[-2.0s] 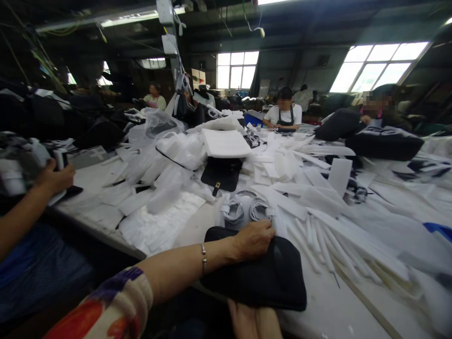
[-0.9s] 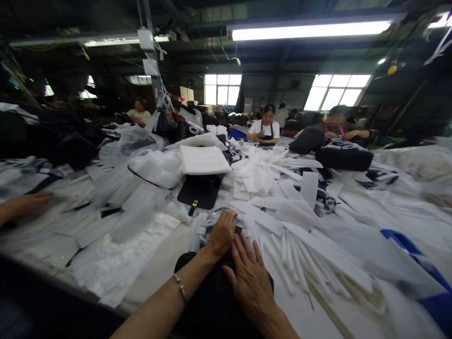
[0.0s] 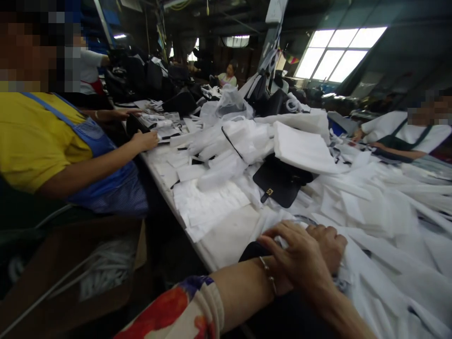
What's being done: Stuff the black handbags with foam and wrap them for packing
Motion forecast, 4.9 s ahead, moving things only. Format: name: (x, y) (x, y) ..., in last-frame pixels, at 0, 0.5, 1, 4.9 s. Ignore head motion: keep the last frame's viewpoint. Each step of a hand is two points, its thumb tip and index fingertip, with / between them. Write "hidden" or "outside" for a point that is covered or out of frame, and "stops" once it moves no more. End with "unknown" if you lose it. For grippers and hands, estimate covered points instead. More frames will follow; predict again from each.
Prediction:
black handbag with wrapped straps: (282, 268) (292, 276) stops
translucent plastic wrapping strip: hidden (214, 209) (206, 209) outside
right hand: (258, 234)/(266, 240) (216, 210)/(212, 209) (220, 207)/(219, 208) (392, 244)/(399, 245)

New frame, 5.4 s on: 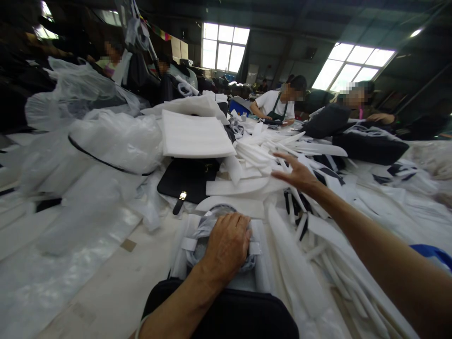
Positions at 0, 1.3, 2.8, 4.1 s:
right hand: (273, 173)/(272, 158) (316, 171)/(320, 159) outside outside

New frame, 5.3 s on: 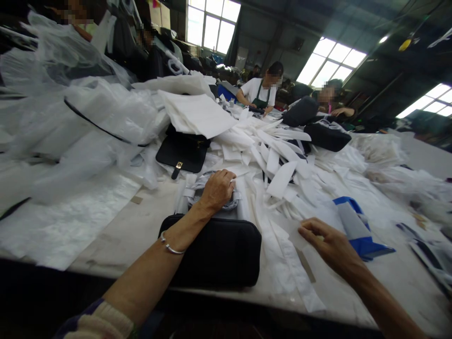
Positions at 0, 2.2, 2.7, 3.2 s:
black handbag with wrapped straps: (212, 231) (221, 224) (219, 219) (219, 220)
translucent plastic wrapping strip: (279, 245) (262, 218) (254, 210) (221, 175)
left hand: (233, 182)/(235, 178) (217, 175)/(216, 178) (207, 173)/(209, 173) (210, 172)/(211, 176)
right hand: (297, 229)/(302, 237) (245, 192)/(244, 202) (230, 186)/(233, 187) (213, 173)/(212, 177)

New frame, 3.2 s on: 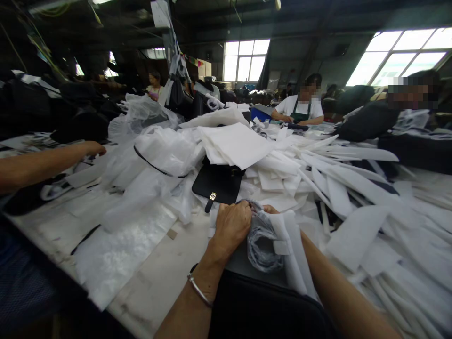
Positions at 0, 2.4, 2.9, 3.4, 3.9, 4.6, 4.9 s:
black handbag with wrapped straps: (261, 282) (263, 319) stops
translucent plastic wrapping strip: (260, 209) (244, 215) (257, 233) (262, 275) (255, 264) (249, 291) (250, 309)
left hand: (247, 208)/(248, 212) (246, 203)/(245, 205) (251, 210)/(260, 205) (249, 207)/(256, 206) (253, 212)/(258, 213) (274, 217)/(273, 218) (260, 313)/(268, 309)
right hand: (250, 207)/(250, 212) outside (249, 243)/(246, 239) (262, 256)/(249, 262) (258, 308)/(235, 297) outside outside

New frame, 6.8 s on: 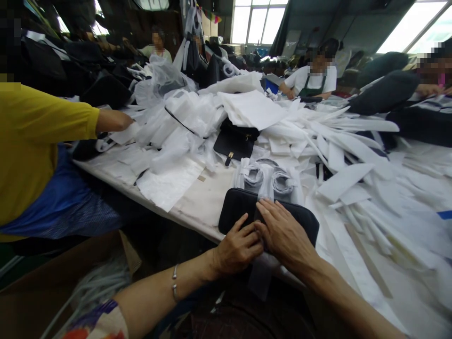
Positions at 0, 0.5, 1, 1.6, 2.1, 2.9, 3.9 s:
translucent plastic wrapping strip: (264, 202) (261, 204) (263, 219) (266, 212) (266, 213) (266, 204) (266, 210)
left hand: (257, 249)/(264, 246) (258, 244)/(265, 239) (255, 219)/(265, 210) (259, 237)/(268, 227) (263, 240)/(270, 229) (266, 239)/(263, 220) (264, 243)/(271, 234)
right hand: (261, 226)/(256, 210) (255, 205)/(259, 185) (259, 209)/(261, 189) (278, 276)/(261, 259) (273, 275)/(256, 272) (273, 216)/(268, 218) (263, 204)/(270, 206)

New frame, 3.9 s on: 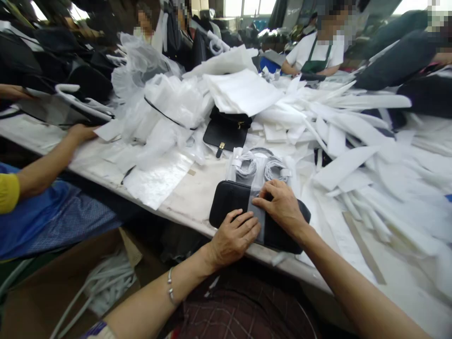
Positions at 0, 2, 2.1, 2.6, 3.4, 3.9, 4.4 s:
black handbag with wrapped straps: (260, 200) (260, 200) (260, 200) (260, 200) (260, 200) (260, 201) (251, 176)
translucent plastic wrapping strip: (257, 202) (258, 204) (258, 202) (257, 208) (255, 202) (260, 209) (264, 183)
left hand: (254, 236)/(262, 227) (256, 235)/(262, 226) (255, 236)/(262, 227) (253, 236)/(261, 227) (245, 234)/(254, 222) (218, 182)/(220, 186) (218, 136)/(223, 142)
right hand: (254, 196)/(261, 199) (319, 228)/(326, 232) (290, 222)/(298, 227) (252, 200)/(258, 200) (276, 190)/(280, 187) (287, 199)/(298, 190) (284, 186)/(281, 182)

